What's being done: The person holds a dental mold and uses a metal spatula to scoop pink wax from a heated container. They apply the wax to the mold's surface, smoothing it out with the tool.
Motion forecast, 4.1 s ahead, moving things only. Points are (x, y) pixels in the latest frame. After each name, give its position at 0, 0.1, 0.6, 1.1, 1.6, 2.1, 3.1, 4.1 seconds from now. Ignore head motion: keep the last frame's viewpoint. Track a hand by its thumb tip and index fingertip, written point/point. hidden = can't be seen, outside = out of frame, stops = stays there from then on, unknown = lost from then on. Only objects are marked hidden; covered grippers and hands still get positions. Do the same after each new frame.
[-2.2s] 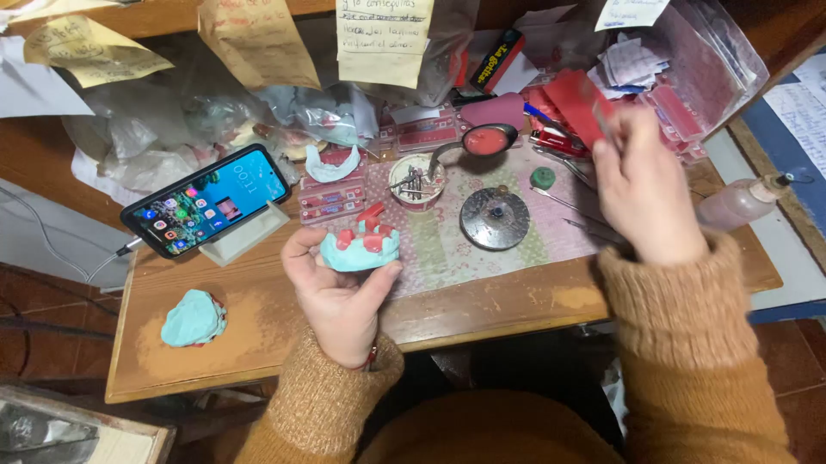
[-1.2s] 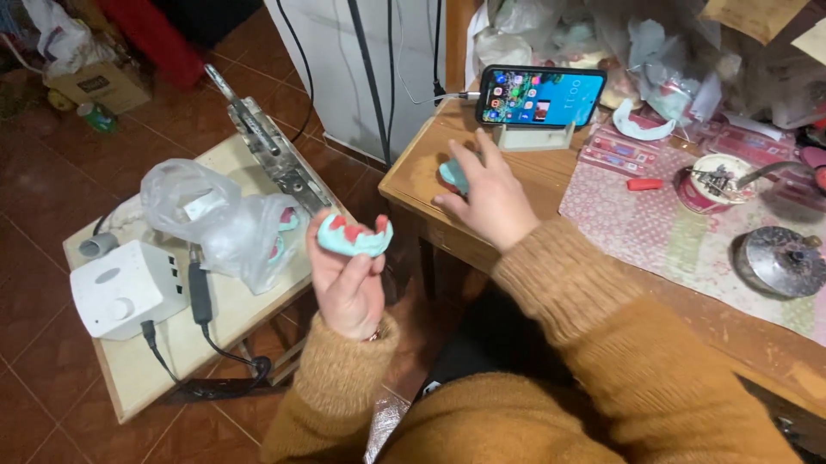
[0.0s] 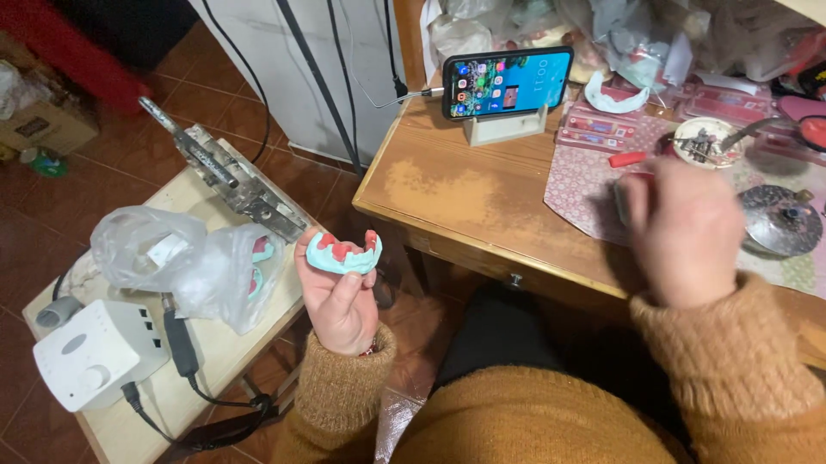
U-shaped teal lower dental mold with red wax: (342, 254) (335, 255) (283, 229) (455, 166) (464, 169) (455, 172) (456, 176) (449, 180)
left hand: (355, 270)/(313, 231) (349, 273)/(306, 235) (296, 255)/(232, 193) (454, 192)/(460, 143) (459, 192)/(456, 150) (422, 186)/(444, 176) (425, 187)/(445, 178) (413, 188)/(435, 176)
right hand: (631, 179)/(655, 181) (547, 228)/(566, 199) (341, 281)/(327, 245) (508, 167)/(504, 151) (504, 174)/(497, 155) (503, 188)/(475, 166) (506, 185)/(474, 159) (495, 179)/(467, 171)

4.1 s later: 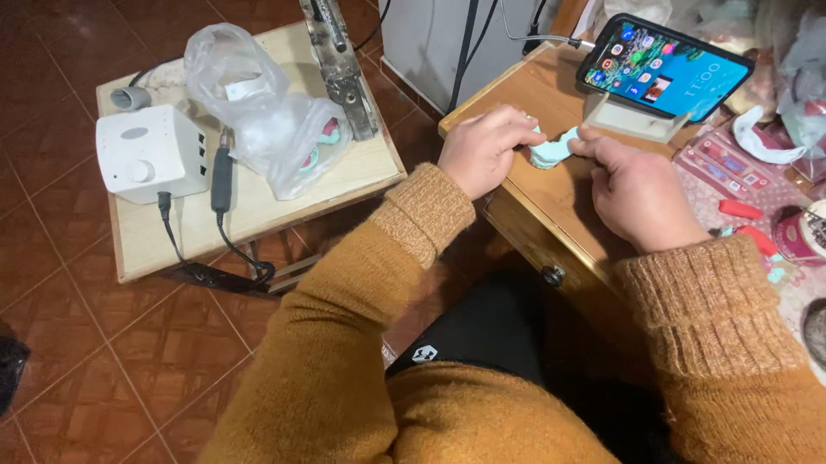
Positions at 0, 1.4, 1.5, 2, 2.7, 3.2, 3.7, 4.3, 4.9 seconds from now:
U-shaped teal lower dental mold with red wax: (551, 148) (660, 162) (715, 199) outside outside outside outside outside (820, 198)
left hand: (511, 139)/(540, 137) (650, 148)/(656, 150) (702, 173)/(722, 176) (810, 246)/outside outside outside outside outside/(814, 155) (815, 234)/(807, 165)
right hand: (599, 169)/(575, 147) outside unknown

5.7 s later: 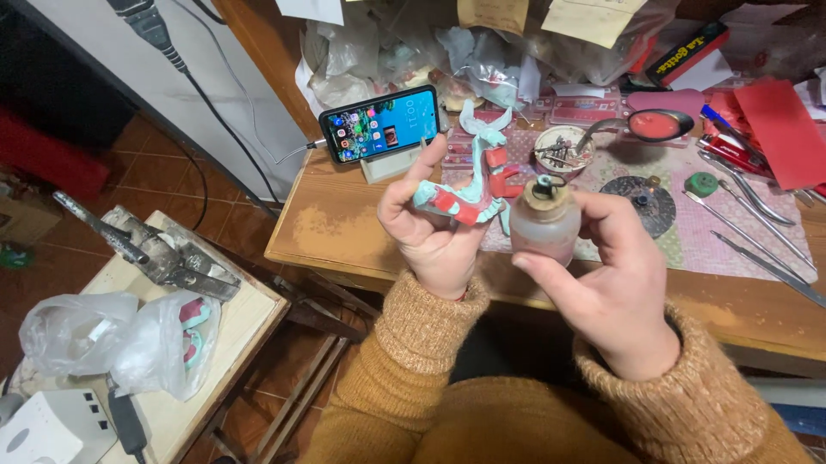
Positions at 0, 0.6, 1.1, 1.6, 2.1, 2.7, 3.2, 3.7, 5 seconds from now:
U-shaped teal lower dental mold with red wax: (462, 191) (464, 187) (451, 175) (445, 172) (445, 173) (442, 171) (319, 191) (229, 210) (377, 213)
translucent plastic alcohol torch bottle: (545, 222) (548, 202) (527, 206) (486, 216) (451, 223) (525, 181) outside hidden hidden
left hand: (502, 205)/(419, 181) (501, 207)/(422, 172) (489, 203)/(405, 158) (487, 198)/(402, 153) (478, 193)/(405, 159) (482, 196)/(406, 147) (344, 211)/(277, 180) (261, 224)/(193, 200) (367, 224)/(380, 190)
right hand: (522, 257)/(566, 199) (519, 240)/(562, 189) (514, 252)/(544, 197) (501, 262)/(528, 202) (483, 267)/(512, 208) (503, 223)/(540, 173) (736, 244)/(802, 216) unknown

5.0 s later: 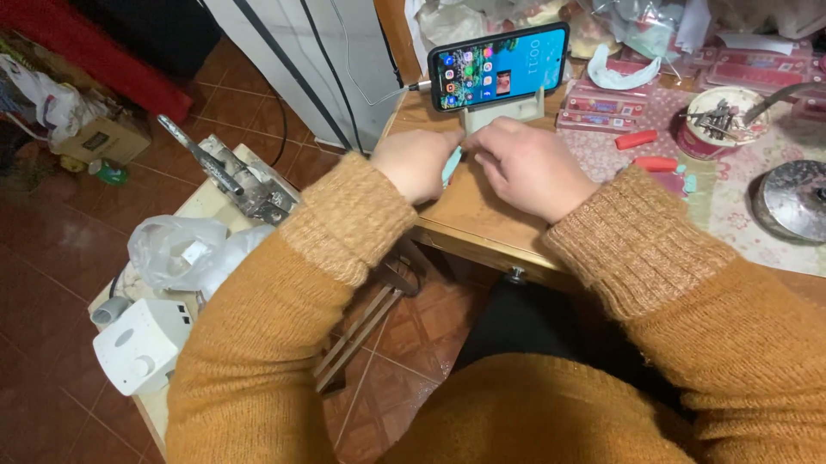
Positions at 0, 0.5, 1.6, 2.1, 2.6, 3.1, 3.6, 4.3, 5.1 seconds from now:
U-shaped teal lower dental mold with red wax: (450, 165) (438, 169) (432, 169) (436, 175) (450, 150) stops
teal upper dental mold with pink palate and red wax: (666, 175) (666, 175) (666, 175) (666, 175) (666, 175) (731, 175) (710, 181) (664, 177) (664, 177)
small pink cup of metal burs: (721, 122) (721, 122) (721, 122) (721, 122) (721, 122) (721, 122) (721, 122) (788, 114) (745, 118)
round metal alcohol burner: (792, 201) (792, 201) (792, 201) (792, 201) (792, 201) (792, 201) (792, 201) (792, 201) outside
left hand: (435, 177)/(453, 142) (411, 194)/(436, 173) (410, 187)/(430, 177) (418, 193)/(440, 178) (529, 227)/(536, 191) (684, 200)/(642, 116) (668, 206)/(680, 97) (711, 158)/(743, 101) (720, 160)/(747, 97)
right hand: (479, 157)/(472, 147) (486, 173)/(455, 157) (485, 180)/(453, 161) (481, 184)/(453, 162) (679, 255)/(662, 226) outside outside outside (799, 197)/outside

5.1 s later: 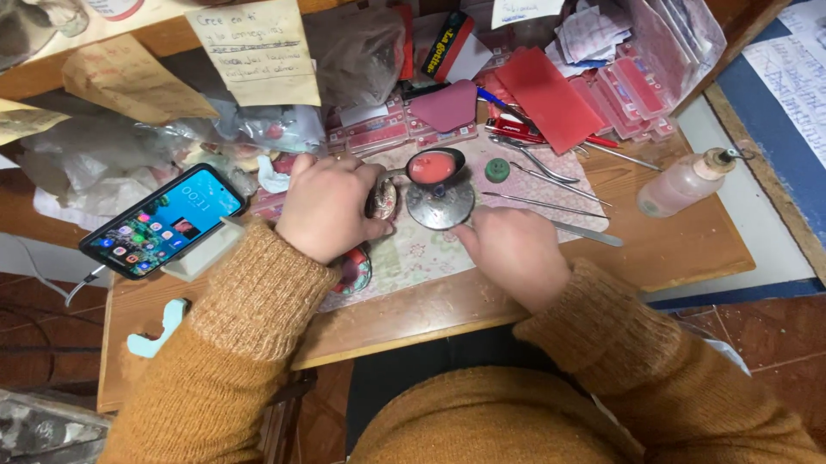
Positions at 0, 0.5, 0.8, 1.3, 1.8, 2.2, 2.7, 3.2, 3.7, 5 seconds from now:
teal upper dental mold with pink palate and red wax: (352, 271) (352, 271) (347, 281) (363, 297) (405, 301) (351, 261) (396, 247) (402, 258) (404, 259) (359, 228)
metal wax spatula: (560, 184) (560, 184) (560, 184) (525, 290) (463, 274) (516, 218) (528, 208) (443, 221) (436, 219) (486, 139)
left hand: (385, 236)/(373, 184) (367, 298)/(305, 230) (379, 303)/(307, 244) (377, 314)/(331, 246) (418, 318)/(376, 264) (384, 300)/(328, 215) (405, 288)/(388, 193) (406, 293)/(404, 210) (408, 300)/(411, 217) (373, 280)/(351, 180)
right hand: (453, 232)/(482, 236) (596, 210)/(594, 202) (579, 234)/(577, 221) (482, 280)/(503, 281) (436, 300)/(457, 278) (486, 226)/(468, 213) (514, 198)/(503, 206) (418, 251)/(437, 237) (418, 255)/(431, 232) (450, 160)/(473, 149)

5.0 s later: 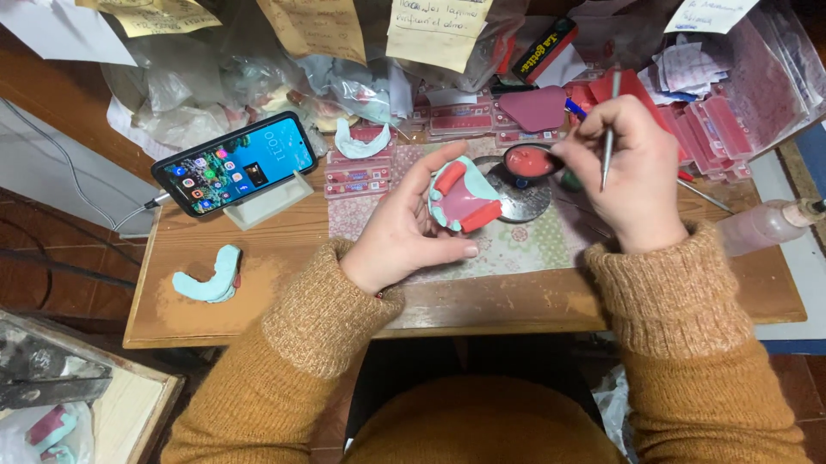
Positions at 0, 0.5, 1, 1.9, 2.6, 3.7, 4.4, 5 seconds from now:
teal upper dental mold with pink palate and red wax: (463, 197) (446, 184) (456, 204) (449, 191) (455, 198) (455, 204) stops
metal wax spatula: (609, 131) (607, 188) stops
left hand: (473, 251)/(464, 147) (467, 228)/(438, 132) (472, 232)/(445, 159) (472, 226)/(438, 144) (479, 234)/(447, 148) (478, 236)/(451, 157) stops
right hand: (560, 147)/(591, 139) (594, 177)/(577, 173) (609, 174)/(573, 177) (600, 173)/(574, 174) stops

